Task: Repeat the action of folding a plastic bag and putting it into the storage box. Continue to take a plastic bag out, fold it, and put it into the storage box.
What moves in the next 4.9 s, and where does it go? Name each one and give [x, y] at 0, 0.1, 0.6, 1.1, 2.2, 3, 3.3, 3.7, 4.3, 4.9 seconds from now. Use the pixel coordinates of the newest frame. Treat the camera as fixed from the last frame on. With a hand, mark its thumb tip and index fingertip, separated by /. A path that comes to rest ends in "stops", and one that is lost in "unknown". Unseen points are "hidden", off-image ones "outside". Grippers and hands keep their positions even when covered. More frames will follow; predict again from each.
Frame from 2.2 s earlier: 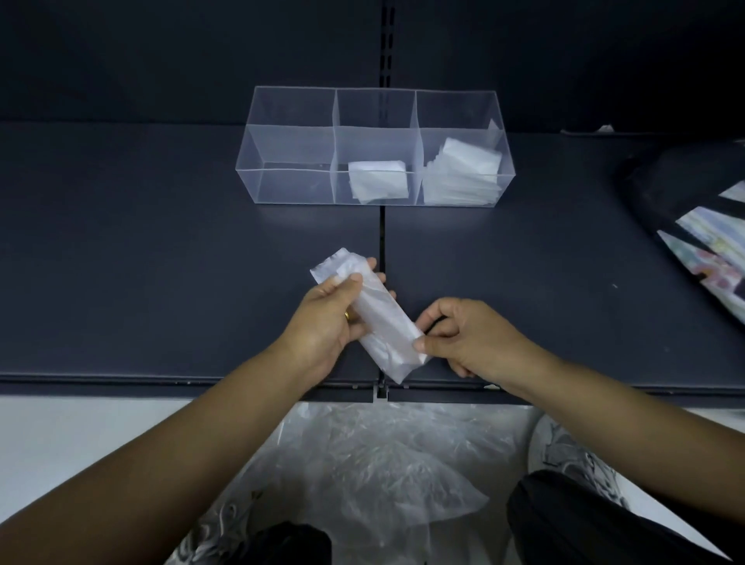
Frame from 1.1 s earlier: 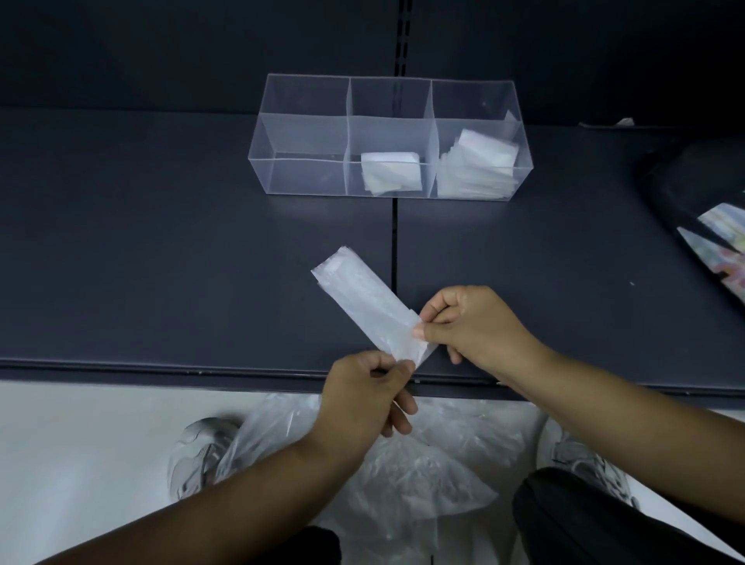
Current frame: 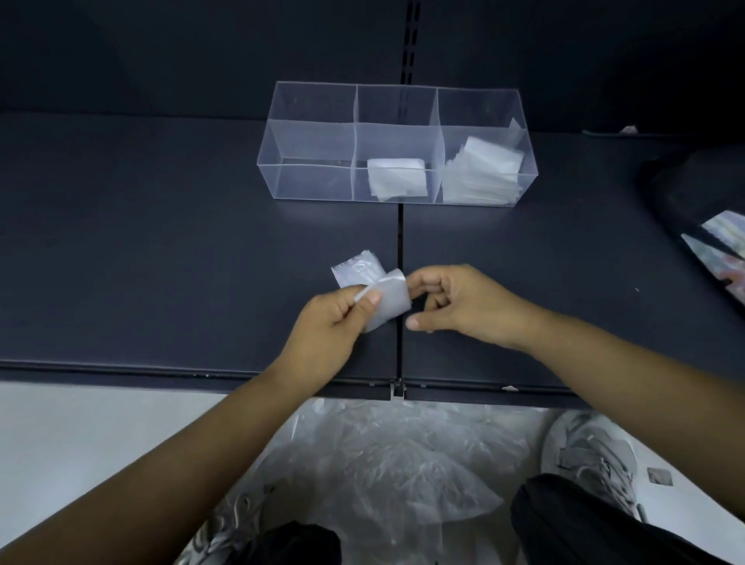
translucent plastic bag: [376, 291] [373, 290] [378, 292] [371, 291] [394, 167] stops
translucent plastic bag: [405, 483] [405, 483] [405, 483] [405, 483] [405, 483] [405, 483] [391, 492] [451, 385] [424, 347] [408, 338]
left hand: [375, 290]/[388, 307] [364, 278]/[383, 291] [370, 289]/[366, 249] [393, 310]/[345, 253] [368, 303]/[366, 308] [381, 365]/[373, 314] [388, 361]/[376, 308] [406, 349]/[414, 357] [405, 315]/[396, 306] [372, 282]/[387, 288]
right hand: [406, 327]/[392, 300] [396, 306]/[399, 301] [380, 278]/[387, 282] [382, 286]/[385, 280] [421, 144]/[413, 135] [409, 508]/[417, 463] [450, 506]/[472, 499] [516, 245]/[530, 250] [515, 272]/[527, 259] [451, 344]/[452, 320]

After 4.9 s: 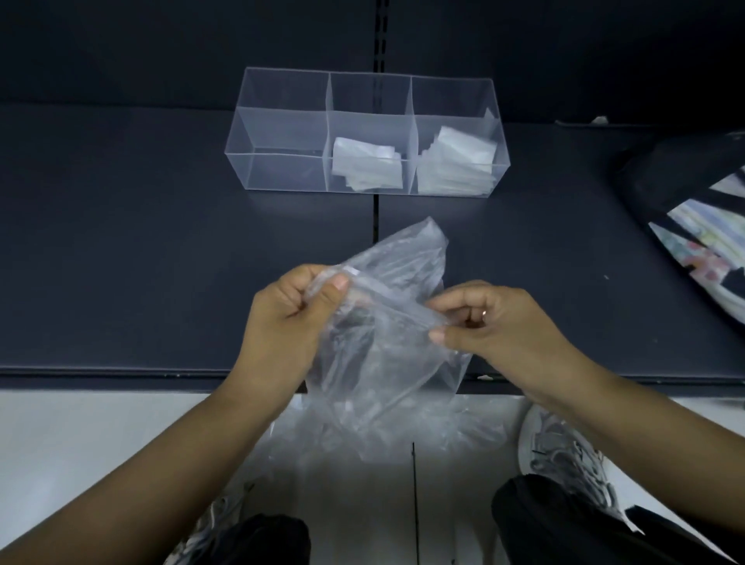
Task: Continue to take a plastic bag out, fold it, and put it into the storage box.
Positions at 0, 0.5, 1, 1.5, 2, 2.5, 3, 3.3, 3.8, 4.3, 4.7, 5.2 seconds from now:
translucent plastic bag: [382, 332] [416, 324] [398, 342] [397, 355] [337, 329] [331, 324] [356, 296] [353, 286] [348, 293] [357, 291] [370, 277] [374, 282]
left hand: [344, 276]/[359, 281] [331, 251]/[295, 304] [296, 251]/[278, 304] [404, 253]/[395, 242] [266, 252]/[266, 288] [280, 236]/[285, 262] [275, 248]/[291, 266] [287, 212]/[290, 224] [243, 228]/[251, 250] [298, 328]/[302, 344] [298, 332]/[291, 347] [295, 337]/[291, 355]
right hand: [425, 336]/[425, 312] [519, 216]/[520, 263] [473, 271]/[477, 276] [413, 250]/[430, 228] [512, 235]/[500, 242] [417, 351]/[433, 343] [530, 213]/[529, 218] [518, 214]/[509, 207] [483, 261]/[515, 220] [435, 348]/[447, 349] [550, 308]/[555, 299] [561, 310]/[559, 304]

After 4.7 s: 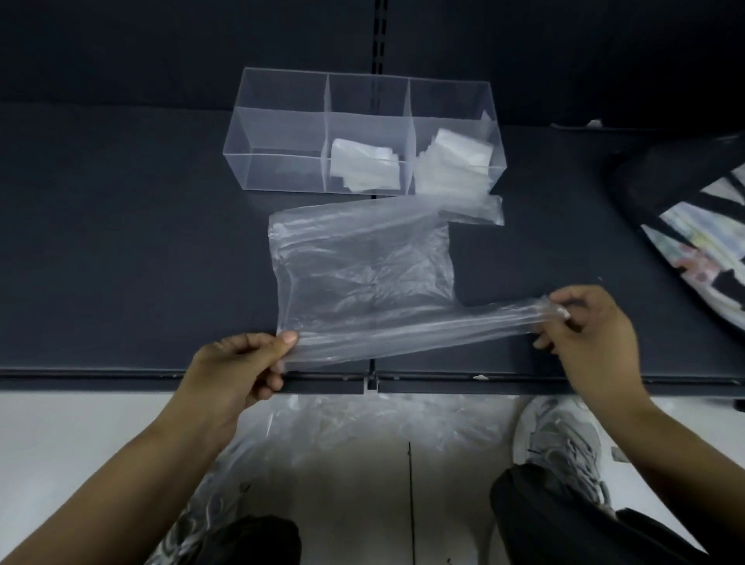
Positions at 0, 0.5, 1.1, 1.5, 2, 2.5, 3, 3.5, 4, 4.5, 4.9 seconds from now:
translucent plastic bag: [367, 277] [371, 282] [369, 302] [378, 298] [363, 298] [348, 287] [357, 269] [360, 280] [354, 281] [362, 282] [360, 282]
left hand: [295, 333]/[288, 347] [291, 337]/[288, 355] [297, 277]/[297, 256] [321, 276]/[295, 227] [293, 398]/[314, 364] [255, 340]/[276, 336] [260, 236]/[266, 254] [276, 302]/[229, 265] [303, 301]/[301, 274] [308, 333]/[264, 268] [380, 355]/[364, 287]
right hand: [544, 308]/[549, 299] [555, 311]/[553, 305] [419, 273]/[415, 234] [455, 247]/[472, 209] [337, 435]/[329, 347] [495, 322]/[487, 327] [484, 230]/[484, 236] [473, 223]/[491, 242] [391, 239]/[380, 222] [423, 258]/[431, 214] [436, 312]/[435, 303]

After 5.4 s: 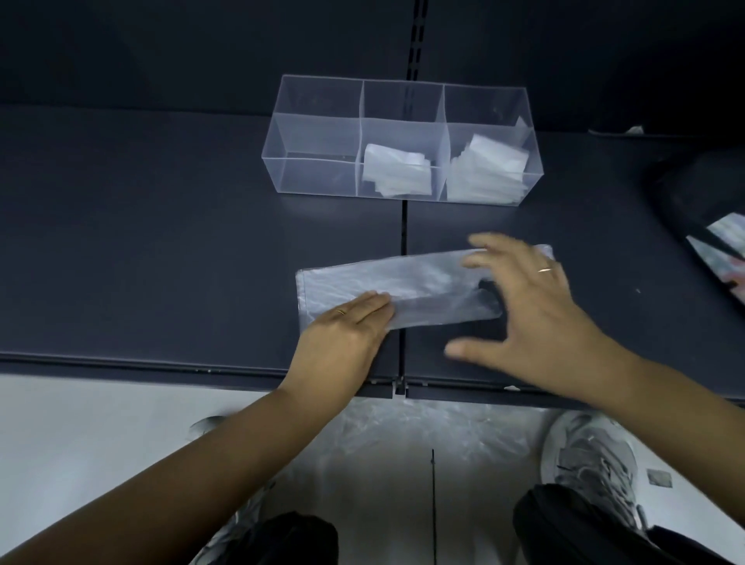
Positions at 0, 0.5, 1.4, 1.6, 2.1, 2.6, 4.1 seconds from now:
translucent plastic bag: [407, 290] [407, 286] [421, 283] [420, 283] [430, 285] [436, 314] [426, 295]
left hand: [372, 335]/[385, 310] [301, 291]/[309, 295] [424, 351]/[399, 300] [425, 348]/[400, 297] [407, 343]/[402, 282] [504, 345]/[534, 307] [437, 308]/[454, 299]
right hand: [446, 343]/[454, 275] [461, 273]/[465, 285] [454, 306]/[464, 249] [536, 275]/[540, 238] [551, 287]/[558, 282] [593, 305]/[566, 305] [474, 323]/[459, 265]

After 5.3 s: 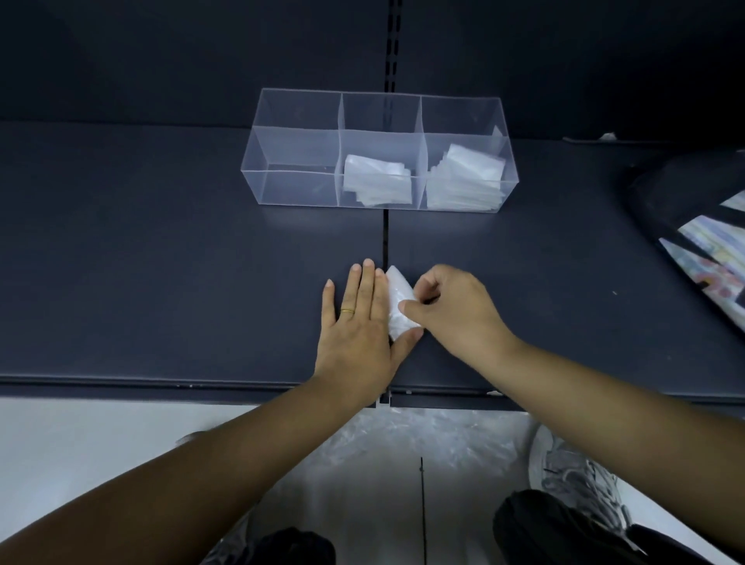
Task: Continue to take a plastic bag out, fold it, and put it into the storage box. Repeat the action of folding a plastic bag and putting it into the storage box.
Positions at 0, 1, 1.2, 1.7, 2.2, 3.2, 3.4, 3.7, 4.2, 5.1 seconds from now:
translucent plastic bag: [398, 303] [376, 167] [378, 174] [362, 180] [386, 176] stops
translucent plastic bag: [425, 437] [425, 437] [425, 437] [425, 437] [395, 429] [412, 301] [402, 298] [392, 300] [446, 319] [382, 354]
left hand: [416, 323]/[374, 265] [355, 331]/[357, 317] [364, 350]/[362, 315] [364, 364]/[355, 315] [363, 364]/[355, 314] [371, 276]/[360, 247] [460, 300]/[418, 259] [417, 287]/[411, 286] [339, 259]/[344, 267] [352, 226]/[349, 214]
right hand: [405, 304]/[414, 297] [391, 158]/[399, 157] [403, 155]/[404, 147] [349, 177]/[369, 177] [439, 472]/[427, 443] [492, 271]/[475, 242] [463, 316]/[444, 267] [451, 304]/[451, 291] [547, 243]/[538, 237] [430, 273]/[425, 275]

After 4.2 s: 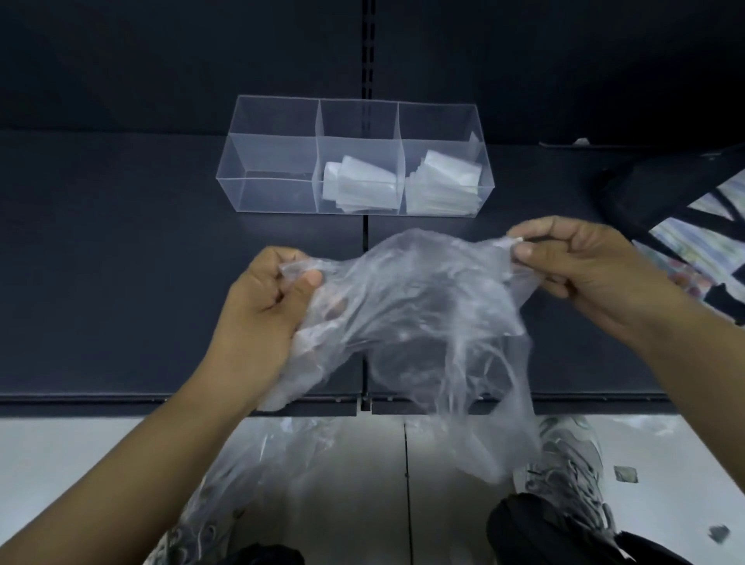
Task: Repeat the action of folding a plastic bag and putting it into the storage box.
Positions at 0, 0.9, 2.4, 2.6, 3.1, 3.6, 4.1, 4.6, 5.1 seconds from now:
translucent plastic bag: [419, 326] [357, 363] [331, 349] [326, 350] [350, 313] [350, 299] [355, 294] [358, 308] [365, 321]
left hand: [313, 268]/[317, 276] [324, 234]/[323, 222] [275, 254]/[278, 275] [272, 254]/[275, 274] [275, 241]/[279, 265] [301, 330]/[312, 353] [276, 348]/[279, 360] [291, 386]/[288, 380] [303, 408]/[282, 391]
right hand: [519, 248]/[511, 241] [406, 279]/[401, 281] [471, 303]/[448, 274] [459, 316]/[459, 321] [509, 236]/[516, 230] [382, 389]/[401, 357] [518, 288]/[522, 297] [515, 361]/[508, 328] [541, 343]/[553, 351]

